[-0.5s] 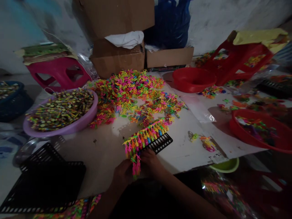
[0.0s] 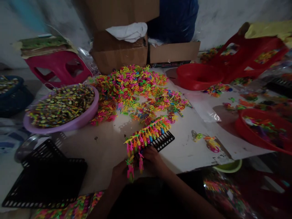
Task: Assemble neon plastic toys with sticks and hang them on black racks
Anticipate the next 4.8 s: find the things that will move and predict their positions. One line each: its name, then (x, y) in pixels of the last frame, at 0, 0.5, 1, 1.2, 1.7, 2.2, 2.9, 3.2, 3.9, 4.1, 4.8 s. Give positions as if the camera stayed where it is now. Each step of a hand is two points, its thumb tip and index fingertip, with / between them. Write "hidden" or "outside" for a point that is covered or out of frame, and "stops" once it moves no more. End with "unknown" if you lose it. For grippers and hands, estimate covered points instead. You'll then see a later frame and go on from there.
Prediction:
pink and green stick toy: (130, 170) (137, 168) (134, 167) (133, 166) (135, 166) (136, 165) (136, 164) (136, 164) (136, 164) (136, 164) hidden
yellow and magenta stick toy: hidden hidden hidden hidden hidden (174, 119) (177, 120) (204, 128) (176, 192) (161, 163) (144, 160)
right hand: (139, 159)/(138, 160) (139, 159)/(138, 159) (146, 154)/(141, 150) (142, 158)/(137, 157) (139, 161)/(138, 158) (150, 157)/(147, 157) (177, 123)/(181, 122) (195, 128)/(204, 127) (157, 197)/(150, 189) (149, 165)/(147, 165) (141, 158)/(140, 156)

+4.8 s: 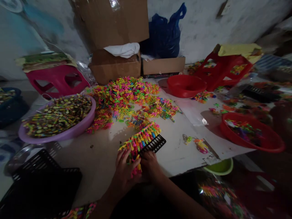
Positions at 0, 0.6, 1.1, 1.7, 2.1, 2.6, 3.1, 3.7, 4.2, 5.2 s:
black slotted rack: (145, 148) (147, 150) (145, 149) (143, 147) (145, 147) (145, 147) (145, 148) (143, 147) (142, 146) (152, 151)
green and orange stick toy: hidden (170, 116) (147, 161) (140, 160) (139, 161) (139, 161) (139, 161) hidden hidden hidden
multicolored stick toy: hidden hidden hidden hidden (159, 113) (157, 117) (157, 121) (151, 126) (146, 155) (145, 158)
left hand: (138, 173)/(139, 161) (132, 170)/(138, 163) (131, 172)/(137, 163) (136, 172)/(140, 160) (135, 171)/(141, 161) (136, 169)/(142, 161) (133, 171)/(140, 161) (135, 169)/(140, 160) (135, 169)/(139, 159) (138, 170)/(144, 160)
right hand: (136, 165)/(135, 163) (169, 118)/(169, 119) (140, 166)/(142, 169) (136, 161)/(137, 161) (164, 119)/(162, 121) (169, 123)/(169, 121) (169, 131)/(168, 131) (139, 157)/(139, 156) (140, 158)/(142, 159) (170, 112)/(170, 115)

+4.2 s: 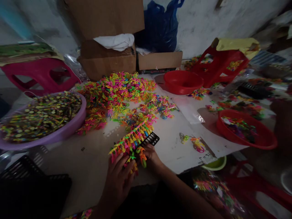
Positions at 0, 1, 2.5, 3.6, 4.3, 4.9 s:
black slotted rack: (138, 147) (148, 152) (145, 151) stops
neon stick toy: hidden (172, 107) (149, 161) hidden hidden hidden
pink and lime stick toy: hidden hidden (126, 127) (154, 152) (181, 138) (169, 144)
orange and green stick toy: hidden hidden hidden (121, 138) (109, 136) (102, 136)
left hand: (130, 172)/(135, 161) (133, 173)/(140, 162) (131, 133)/(128, 128) (147, 150)/(148, 137) unknown
right hand: (136, 158)/(138, 160) (168, 109)/(168, 112) (145, 158)/(146, 164) (148, 172)/(145, 169) (187, 129)/(183, 129) (164, 148)/(163, 148)

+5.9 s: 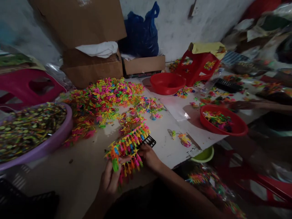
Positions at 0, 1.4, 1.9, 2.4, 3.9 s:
black slotted rack: (135, 153) (134, 152) (134, 150) (134, 151) (128, 157)
orange and green stick toy: (115, 162) (142, 158) hidden hidden hidden
yellow and pink stick toy: hidden (113, 125) (130, 163) (129, 157) (138, 161)
left hand: (119, 165)/(125, 159) (115, 129)/(116, 128) (131, 166)/(139, 157) (129, 164)/(137, 156) (121, 141)/(124, 135)

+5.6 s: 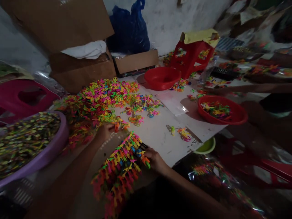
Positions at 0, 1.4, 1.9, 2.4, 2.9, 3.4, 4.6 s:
orange and yellow stick toy: (119, 125) (143, 159) hidden hidden hidden hidden hidden
magenta and yellow stick toy: hidden (107, 139) (104, 126) (152, 140) (143, 157) hidden hidden
orange and lime stick toy: hidden (122, 129) (122, 129) (122, 129) (122, 127) (142, 128) (145, 154)
left hand: (117, 129)/(117, 129) (112, 142)/(107, 140) (110, 131)/(107, 126) (131, 133)/(131, 123) (123, 130)/(122, 126) (140, 132)/(134, 121) (132, 123)/(131, 127)
right hand: (140, 160)/(142, 164) (140, 159)/(140, 159) (139, 155)/(140, 155) (144, 152)/(144, 150) (139, 154)/(144, 158) (143, 139)/(141, 133) (142, 151)/(145, 155)

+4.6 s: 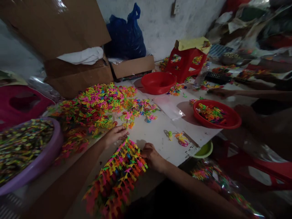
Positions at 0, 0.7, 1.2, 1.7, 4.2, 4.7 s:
black slotted rack: (120, 172) (122, 174) (121, 168) (121, 172) hidden (90, 195)
pink and yellow looped stick toy: hidden (154, 136) (144, 158) (143, 159) hidden hidden
clear plastic bag: (170, 108) (170, 108) (170, 108) (170, 108) (171, 106) (168, 94)
left hand: (129, 131)/(127, 134) (130, 134)/(131, 130) (125, 132)/(127, 125) (121, 134)/(117, 132) unknown
right hand: (139, 158)/(143, 164) (145, 146)/(144, 145) (142, 157)/(142, 160) (145, 147)/(143, 144) (177, 100)/(176, 104) (152, 120)/(145, 120)

